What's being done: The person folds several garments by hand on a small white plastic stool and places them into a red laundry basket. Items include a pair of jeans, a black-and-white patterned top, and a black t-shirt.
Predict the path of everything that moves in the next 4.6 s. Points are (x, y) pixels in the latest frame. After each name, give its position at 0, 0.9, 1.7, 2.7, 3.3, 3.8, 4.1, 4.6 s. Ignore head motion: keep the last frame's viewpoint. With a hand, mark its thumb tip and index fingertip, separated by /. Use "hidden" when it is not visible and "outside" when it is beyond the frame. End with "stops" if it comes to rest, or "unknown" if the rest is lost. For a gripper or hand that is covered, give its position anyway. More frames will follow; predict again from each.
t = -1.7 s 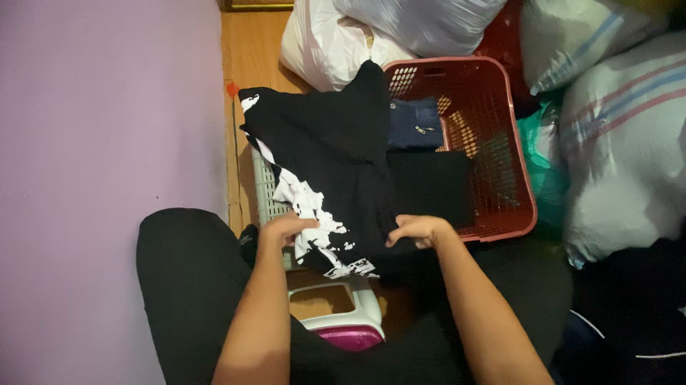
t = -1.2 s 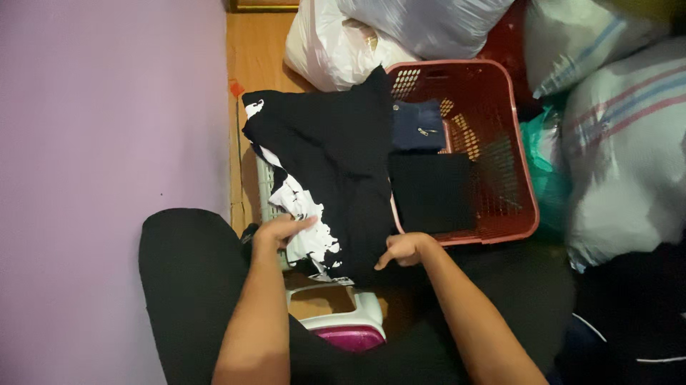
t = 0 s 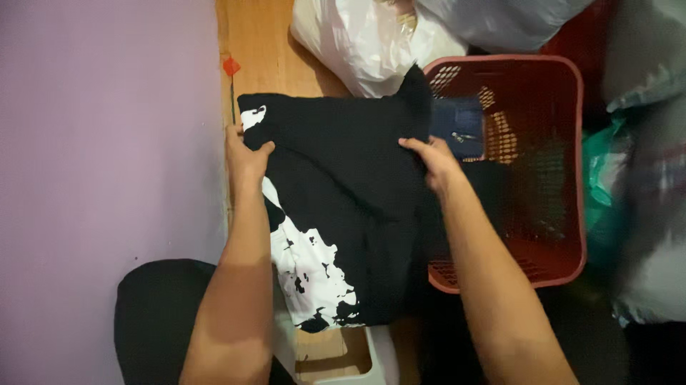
black-and-white patterned garment: (341, 203) (344, 199) (341, 219) (342, 219) (337, 232) (336, 232) (340, 235) (338, 225)
left hand: (272, 143)/(244, 128) (278, 126)/(258, 91) (299, 204)/(310, 202) (327, 186)/(310, 160) (315, 236)/(314, 231) (289, 190)/(291, 186) (297, 218)/(267, 172) (280, 174)/(273, 138)
right hand: (401, 142)/(401, 137) (413, 132)/(414, 119) (402, 206)/(381, 179) (365, 155)/(370, 160) (399, 247)/(381, 242) (384, 231)/(385, 223) (387, 218)/(405, 169) (389, 189)/(392, 166)

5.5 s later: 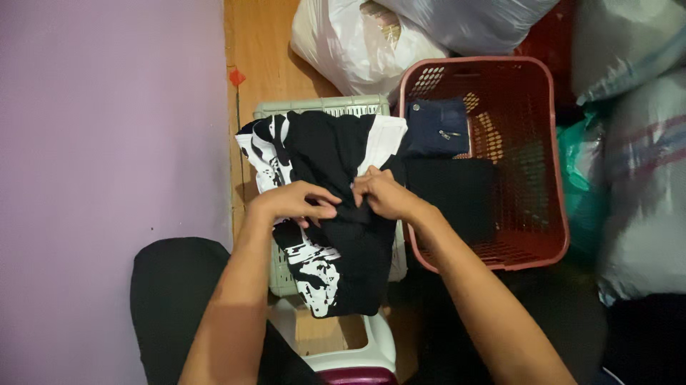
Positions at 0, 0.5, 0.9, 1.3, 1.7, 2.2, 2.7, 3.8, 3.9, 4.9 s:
left hand: (330, 212)/(336, 202) (291, 193)/(284, 165) (290, 183)/(280, 157) (308, 205)/(287, 159) (325, 208)/(344, 199) (326, 232)/(342, 230) (294, 168)/(311, 170) (329, 196)/(322, 166) (330, 196)/(323, 165) (306, 209)/(264, 179)
right hand: (372, 199)/(359, 206) (372, 182)/(381, 159) (391, 158)/(398, 143) (367, 232)/(352, 207) (351, 319)/(312, 266) (360, 290)/(337, 256) (364, 179)/(352, 174) (339, 213)/(337, 181) (338, 212)/(336, 180) (374, 211)/(392, 193)

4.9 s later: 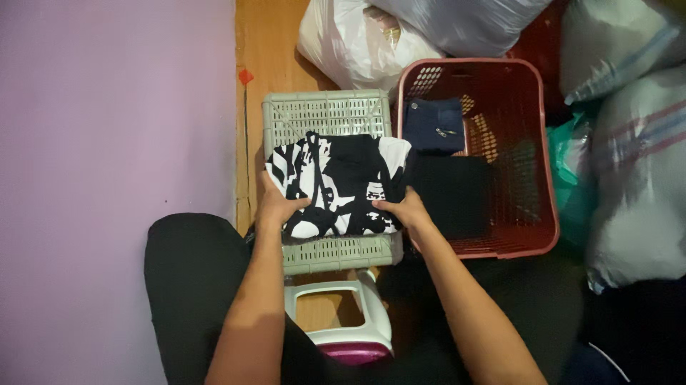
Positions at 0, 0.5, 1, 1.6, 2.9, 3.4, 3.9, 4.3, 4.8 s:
black-and-white patterned garment: (338, 186) (340, 190) (357, 191) (449, 193) (418, 205) (455, 193) stops
left hand: (308, 202)/(268, 173) (306, 204)/(268, 173) (326, 200)/(313, 173) (418, 205)/(387, 173) (390, 240)/(405, 223) (429, 217)/(431, 214) (531, 357)/(532, 345) outside outside
right hand: (373, 204)/(392, 189) (382, 210)/(400, 176) (404, 215)/(412, 182) (482, 222)/(522, 192) (435, 250)/(436, 233) (509, 196)/(509, 186) outside outside outside

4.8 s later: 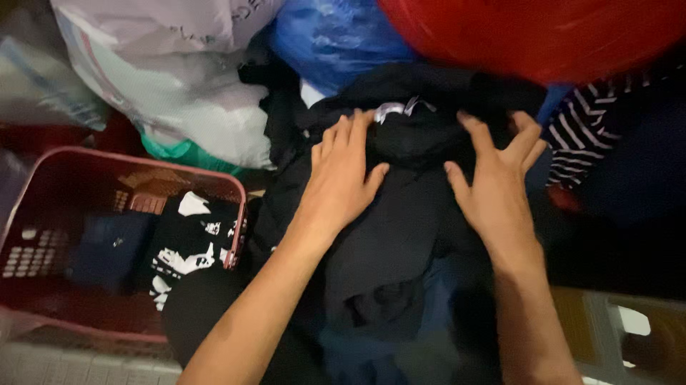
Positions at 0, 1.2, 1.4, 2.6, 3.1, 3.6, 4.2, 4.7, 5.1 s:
plain black shorts: (416, 126) (312, 229) (187, 279) outside (146, 381) outside (138, 384) outside outside
left hand: (384, 167)/(368, 116) (296, 250)/(293, 179) (192, 311)/(162, 239) outside outside outside/(197, 378) outside outside outside
right hand: (450, 171)/(464, 120) (353, 242)/(342, 201) (277, 279)/(240, 241) (195, 357)/(163, 336) (173, 313)/(143, 296) (162, 378)/(149, 370) (137, 342)/(116, 366) (128, 314)/(126, 296) (112, 326)/(111, 311)

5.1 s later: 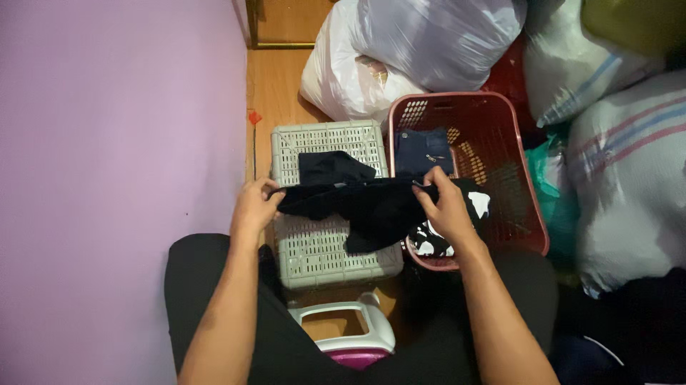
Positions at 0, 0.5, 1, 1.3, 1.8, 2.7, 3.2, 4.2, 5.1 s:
plain black shorts: (357, 201) (334, 195) (352, 201) (356, 210) (356, 215) (347, 201) (348, 167) (338, 222) (340, 227)
left hand: (282, 194)/(274, 189) (304, 181)/(309, 196) (331, 214)/(335, 187) (329, 217)/(339, 200) (319, 204)/(331, 200) (351, 200)/(356, 169) (283, 176)/(314, 177) (310, 209)/(288, 179) (330, 207)/(328, 193)
right hand: (415, 188)/(429, 185) (365, 242)/(363, 231) (387, 215)/(393, 202) (384, 208)/(394, 198) (373, 200)/(384, 190) (366, 201)/(363, 168) (381, 193)/(366, 177) (344, 289)/(327, 267) (377, 191)/(363, 170)

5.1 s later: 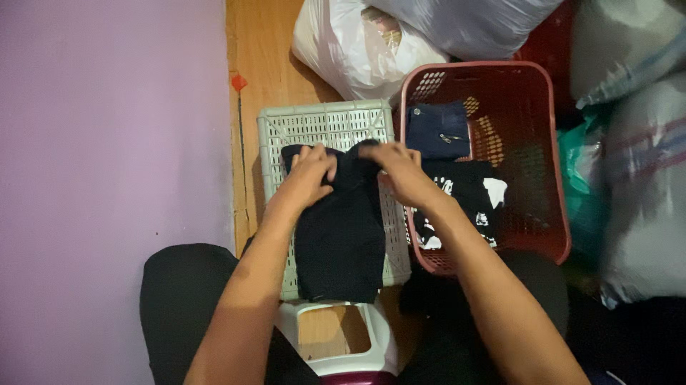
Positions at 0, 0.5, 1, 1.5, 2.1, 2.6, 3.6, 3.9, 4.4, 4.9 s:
left hand: (327, 195)/(326, 179) (323, 176)/(309, 151) (299, 165)/(302, 139) (300, 219)/(309, 222) (307, 163)/(288, 142) (295, 174)/(304, 158) (296, 178)/(286, 164) (304, 185)/(332, 163) (299, 153)/(283, 124) (307, 160)/(304, 139)
right hand: (382, 179)/(366, 155) (382, 175)/(387, 154) (388, 149)/(394, 139) (389, 218)/(368, 199) (369, 188)/(364, 176) (377, 175)/(372, 160) (392, 166)/(400, 150) (397, 201)/(376, 187) (388, 151)/(396, 142) (382, 156)/(390, 131)

